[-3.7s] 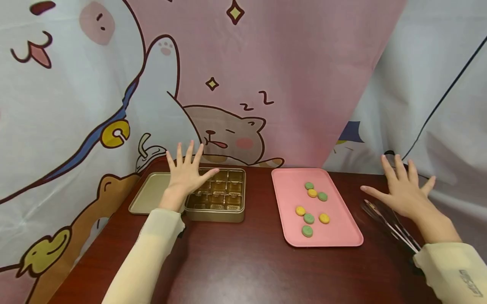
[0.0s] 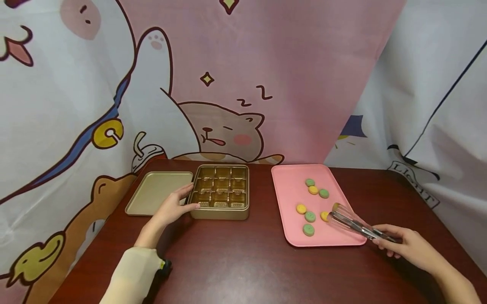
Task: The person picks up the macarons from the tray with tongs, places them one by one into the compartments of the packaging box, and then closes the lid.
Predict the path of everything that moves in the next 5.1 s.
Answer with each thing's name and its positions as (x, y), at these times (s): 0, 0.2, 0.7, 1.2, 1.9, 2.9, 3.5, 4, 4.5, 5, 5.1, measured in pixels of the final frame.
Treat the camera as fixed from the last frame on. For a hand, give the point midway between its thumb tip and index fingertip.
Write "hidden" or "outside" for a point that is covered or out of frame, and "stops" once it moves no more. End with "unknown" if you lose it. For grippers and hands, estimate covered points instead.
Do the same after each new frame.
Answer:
gold compartment box: (220, 192) (220, 192) (220, 192) (220, 192) (221, 193) (223, 193) (229, 193) stops
metal tongs: (365, 230) (365, 231) (362, 227) (362, 228) (360, 225) (354, 219) (345, 215) (322, 208) (301, 204) (289, 205) (288, 206)
yellow macaron: (325, 216) (325, 216) (325, 214) (325, 213) (324, 211) (317, 203) (308, 200) (288, 194) (269, 193) (256, 196) (255, 197)
right hand: (379, 235) (378, 236) (374, 236) (375, 236) (374, 234) (366, 226) (357, 220) (336, 215) (315, 210) (302, 212) (300, 213)

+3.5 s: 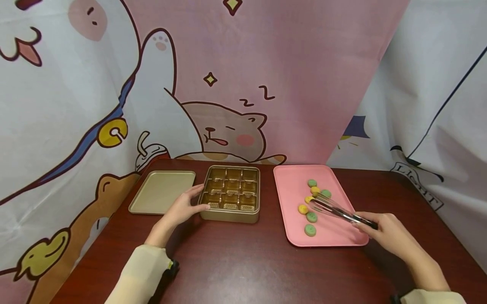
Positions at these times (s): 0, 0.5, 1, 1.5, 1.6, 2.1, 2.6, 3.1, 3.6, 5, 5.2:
metal tongs: (346, 215) (324, 207) (304, 203) (291, 204) (290, 205) (287, 206) (292, 199) (303, 197) (321, 199) (347, 220) (348, 222)
yellow macaron: (310, 200) (289, 194) (271, 193) (258, 196) (257, 197) (253, 200) (250, 208) stops
right hand: (359, 221) (337, 215) (317, 210) (303, 212) (302, 213) (297, 214) (302, 209) (316, 205) (334, 207) (360, 226) (361, 229)

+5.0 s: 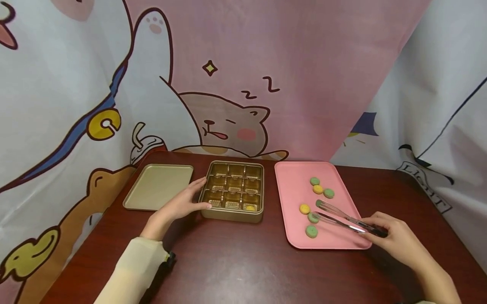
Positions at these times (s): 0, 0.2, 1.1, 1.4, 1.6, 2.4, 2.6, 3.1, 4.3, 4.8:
metal tongs: (352, 223) (352, 225) (350, 229) (350, 229) (350, 228) (344, 219) (342, 217) (332, 203) (287, 190) (284, 188)
green macaron: (314, 217) (314, 217) (317, 218) (317, 218) (318, 217) (314, 207) (311, 205) (303, 191) (260, 182) (252, 188)
right hand: (366, 230) (366, 233) (365, 235) (365, 235) (365, 234) (358, 226) (355, 222) (347, 211) (299, 195) (295, 194)

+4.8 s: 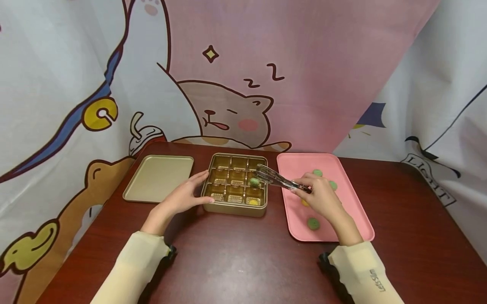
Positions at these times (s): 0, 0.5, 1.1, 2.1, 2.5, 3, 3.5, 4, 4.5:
metal tongs: (287, 182) (299, 182) (316, 187) (330, 196) (333, 198) (336, 202) (339, 206) (340, 209) (340, 212)
right hand: (298, 187) (313, 189) (331, 194) (345, 204) (349, 207) (351, 211) (355, 215) (355, 218) (354, 221)

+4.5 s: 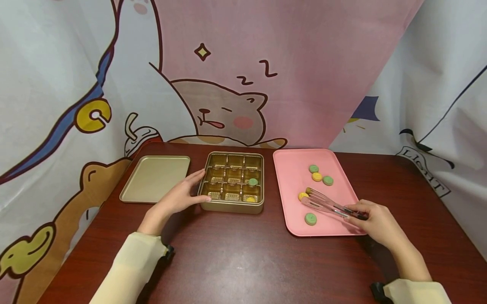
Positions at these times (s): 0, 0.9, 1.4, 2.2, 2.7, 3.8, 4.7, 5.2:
metal tongs: (336, 207) (336, 208) (335, 207) (329, 203) (320, 197) (314, 197) (312, 190) (314, 190)
yellow macaron: (303, 197) (300, 194) (290, 189) (290, 189) (290, 189) (281, 186) (282, 182) (286, 182)
right hand: (350, 216) (353, 215) (349, 215) (344, 212) (334, 205) (330, 202) (327, 194) (330, 194)

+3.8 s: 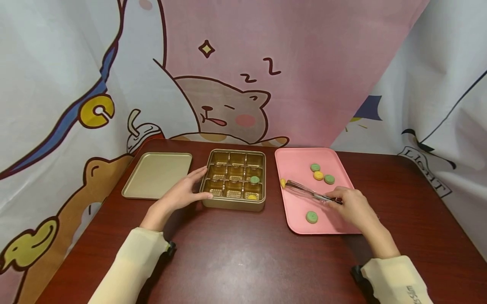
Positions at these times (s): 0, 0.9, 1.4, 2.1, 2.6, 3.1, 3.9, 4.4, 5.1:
metal tongs: (316, 195) (313, 188) (316, 188) (316, 185) (313, 181) (304, 174) (288, 169) (288, 169) (309, 178)
yellow macaron: (284, 183) (285, 180) (288, 180) (289, 175) (286, 171) (276, 163) (260, 160) (252, 163) (256, 168)
right hand: (331, 201) (329, 193) (332, 193) (332, 190) (328, 185) (317, 179) (299, 173) (298, 173) (324, 186)

